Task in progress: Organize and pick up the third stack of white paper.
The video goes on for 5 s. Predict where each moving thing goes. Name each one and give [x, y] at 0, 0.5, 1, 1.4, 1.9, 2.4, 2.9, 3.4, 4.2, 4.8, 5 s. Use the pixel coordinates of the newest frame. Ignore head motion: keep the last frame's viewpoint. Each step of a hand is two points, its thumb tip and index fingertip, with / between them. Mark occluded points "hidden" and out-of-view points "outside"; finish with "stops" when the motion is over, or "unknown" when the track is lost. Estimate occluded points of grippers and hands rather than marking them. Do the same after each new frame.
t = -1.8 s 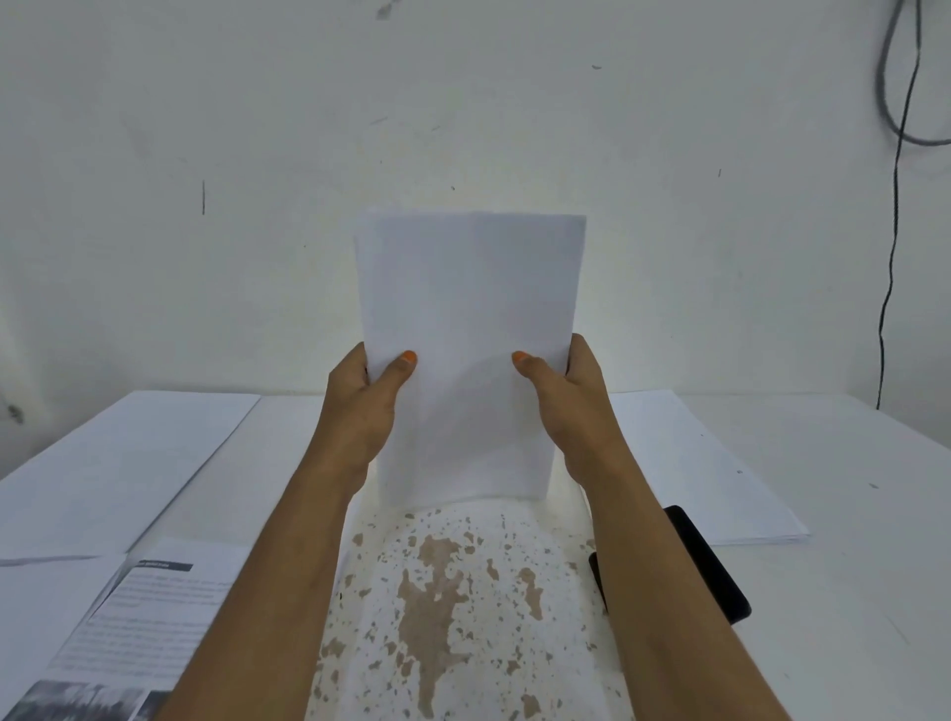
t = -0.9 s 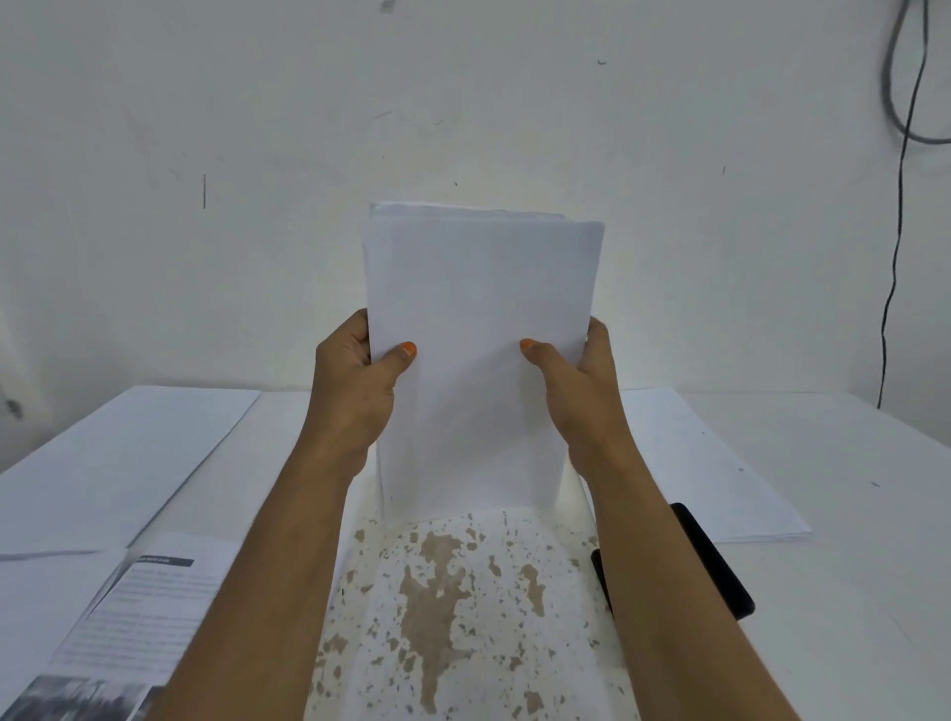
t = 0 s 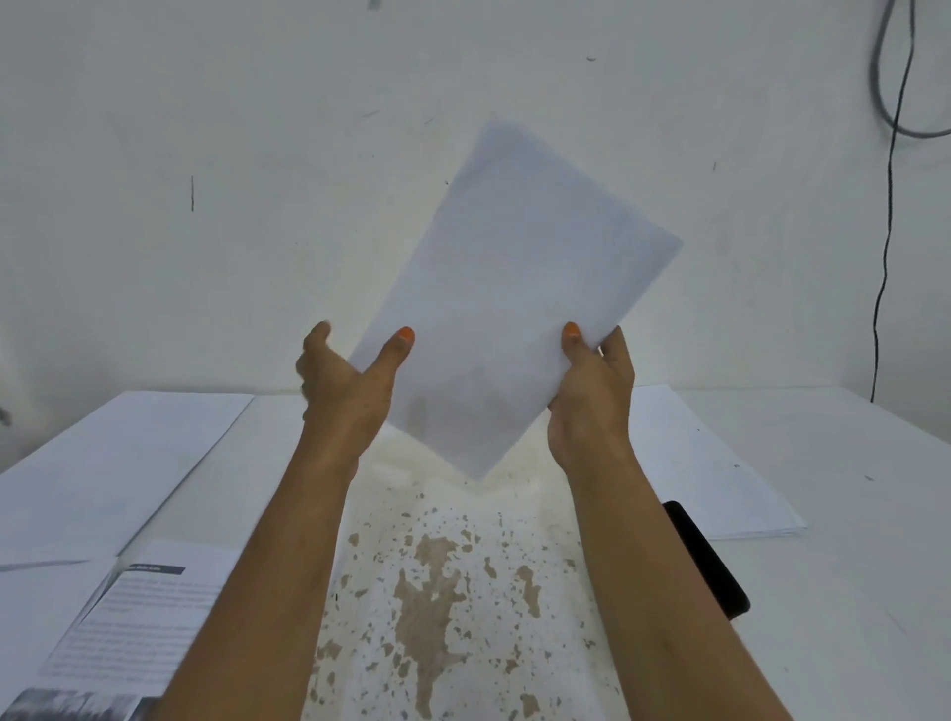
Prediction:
stack of white paper: [502, 297] [492, 328] [448, 349] [435, 363] [447, 360] [437, 387] [448, 368] [474, 371] [440, 368] [413, 357] [415, 381]
left hand: [406, 327]/[326, 317] [415, 390]/[395, 362] [359, 399]/[339, 372] [359, 409]/[345, 388] [376, 417]/[360, 400] [369, 438]/[353, 426] [385, 439]/[369, 414] [405, 418]/[374, 400] [374, 392]/[378, 379] [387, 412]/[390, 404] [370, 416]/[323, 430]
right hand: [565, 328]/[573, 304] [544, 360]/[562, 336] [546, 398]/[554, 389] [519, 435]/[532, 433] [508, 424]/[517, 406] [520, 447]/[513, 451] [518, 413]/[555, 417] [508, 414]/[505, 401] [500, 377]/[498, 372] [458, 413]/[461, 389] [486, 413]/[480, 389]

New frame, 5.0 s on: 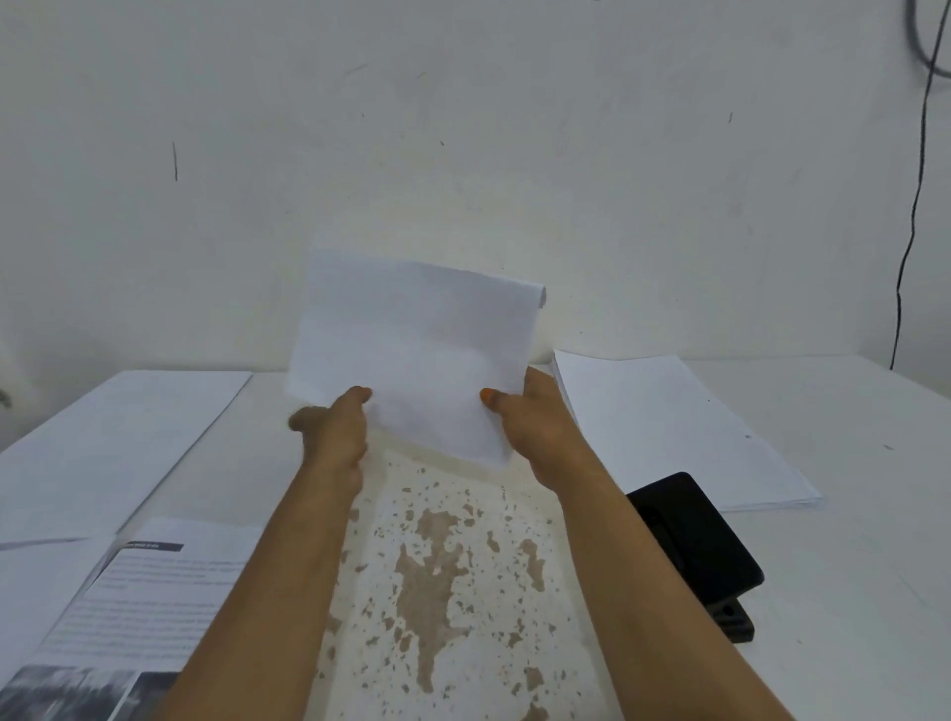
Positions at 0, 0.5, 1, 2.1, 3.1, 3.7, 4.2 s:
stack of white paper: [413, 354] [424, 365] [437, 357] [420, 334] [426, 311] [434, 321] [440, 334]
left hand: [367, 390]/[320, 406] [324, 394]/[310, 392] [345, 388]/[334, 368] [382, 341]/[387, 362] [385, 342]/[369, 318] [390, 354]/[375, 334] [501, 209]/[431, 120]
right hand: [487, 385]/[481, 360] [528, 381]/[522, 358] [538, 383]/[532, 357] [475, 409]/[482, 391] [507, 354]/[500, 358] [511, 340]/[506, 338] [508, 344]/[502, 351]

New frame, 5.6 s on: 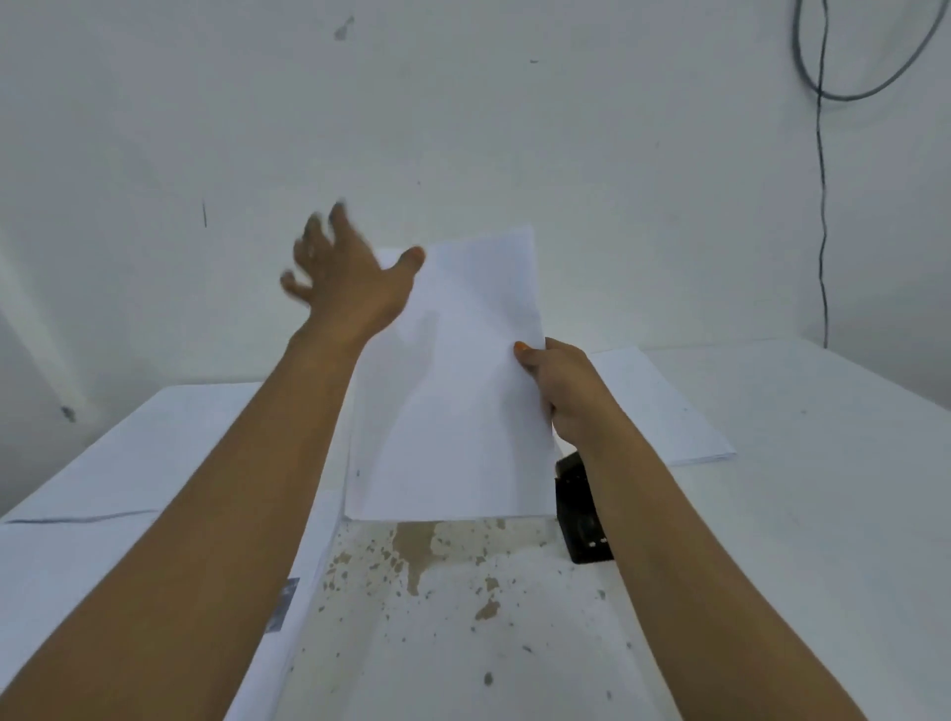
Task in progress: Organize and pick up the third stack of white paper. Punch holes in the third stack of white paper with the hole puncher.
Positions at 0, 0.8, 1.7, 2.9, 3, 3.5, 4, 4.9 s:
stack of white paper: [449, 379] [470, 462] [468, 514] [462, 523] [461, 522] [462, 516] [469, 518] [467, 533]
black hole puncher: [581, 513] [581, 513] [604, 506] [584, 508] stops
left hand: [419, 248]/[334, 201] [408, 406]/[416, 409] [412, 464]/[418, 466] [407, 474]/[409, 477] [406, 473]/[409, 473] [406, 471]/[411, 468] [415, 480]/[419, 481] [414, 481]/[414, 475]
right hand: [517, 347]/[506, 348] [546, 400]/[553, 438] [610, 442]/[600, 438] [593, 447]/[587, 439] [593, 448]/[586, 438] [592, 448]/[585, 439] [593, 448]/[586, 438] [573, 567]/[557, 496]

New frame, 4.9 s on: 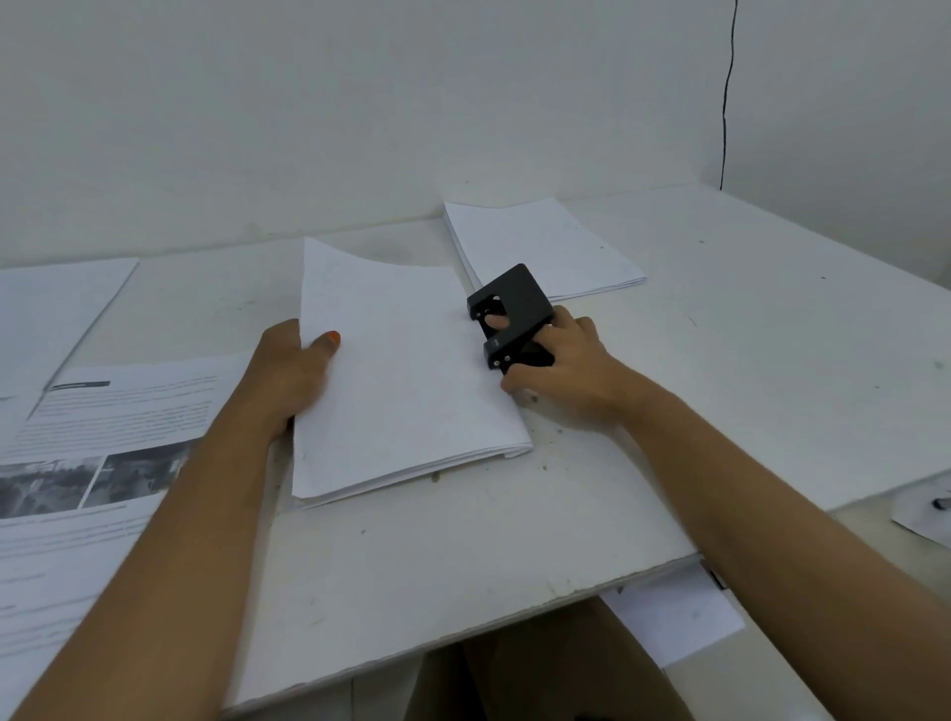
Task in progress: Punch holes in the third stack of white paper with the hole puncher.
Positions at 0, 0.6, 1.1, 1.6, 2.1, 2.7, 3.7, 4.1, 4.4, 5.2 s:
black hole puncher: [513, 318] [513, 320] [515, 319] [516, 321] [516, 321] [515, 320] [514, 333] [514, 337] stops
left hand: [334, 327]/[333, 325] [338, 329]/[339, 328] [348, 324]/[350, 322] [349, 325]/[350, 328] stops
right hand: [505, 377]/[486, 319] [496, 395]/[481, 329] [503, 388]/[494, 343] [551, 293]/[534, 321] [535, 289]/[529, 331] [534, 292]/[521, 325] [485, 265]/[465, 276] [505, 273]/[479, 283] [504, 272]/[484, 273] [514, 284]/[494, 277]

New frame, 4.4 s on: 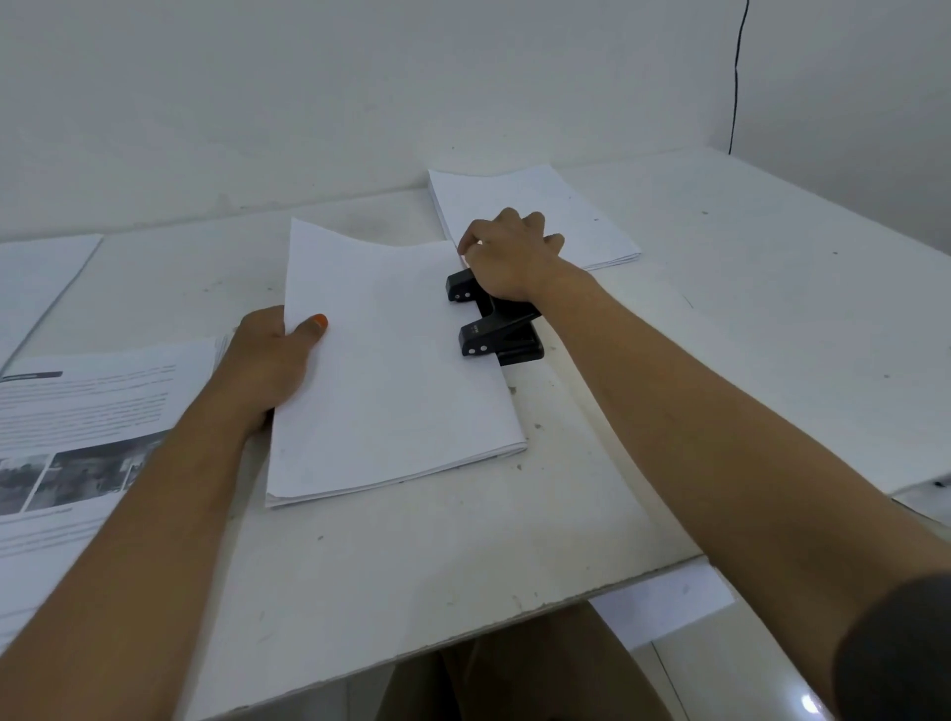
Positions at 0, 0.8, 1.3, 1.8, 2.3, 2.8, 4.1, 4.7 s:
left hand: [321, 310]/[326, 314] [322, 311]/[325, 312] [324, 311]/[326, 308] [319, 311]/[322, 307] [315, 315]/[319, 305] [316, 314]/[320, 307] [297, 309]/[306, 301] [299, 311]/[305, 308]
right hand: [485, 249]/[465, 250] [497, 262]/[478, 253] [506, 265]/[487, 260] [508, 263]/[495, 262] [472, 227]/[469, 257] [464, 252]/[473, 268] [469, 251]/[476, 264] [466, 257]/[453, 263]

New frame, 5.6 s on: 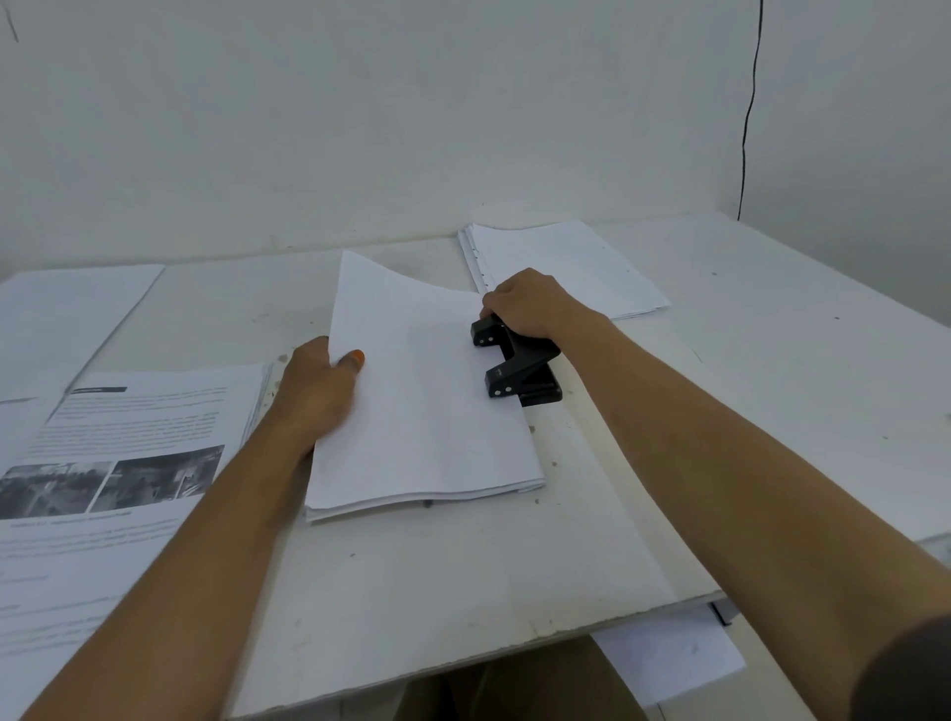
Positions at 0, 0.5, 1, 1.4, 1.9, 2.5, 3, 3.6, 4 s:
stack of white paper: [416, 389] [413, 391] [416, 392] [415, 391] [415, 390] [417, 390] [362, 374] [352, 342] [352, 276]
single white paper sheet: [565, 263] [565, 263] [565, 263] [565, 263] [565, 263] [565, 263] [565, 263] [528, 233] [561, 216]
left hand: [355, 345]/[352, 339] [356, 348]/[353, 341] [358, 349]/[357, 340] [356, 350]/[355, 341] [353, 346]/[354, 338] [352, 348]/[355, 341] [292, 343]/[290, 333] [284, 313]/[282, 301] [283, 237]/[276, 227]
right hand: [494, 299]/[487, 318] [523, 290]/[521, 292] [554, 322]/[549, 300] [533, 311]/[532, 294] [531, 308]/[541, 326] [489, 298]/[514, 300] [490, 301]/[510, 315] [514, 235]/[535, 267] [555, 299]/[570, 289]

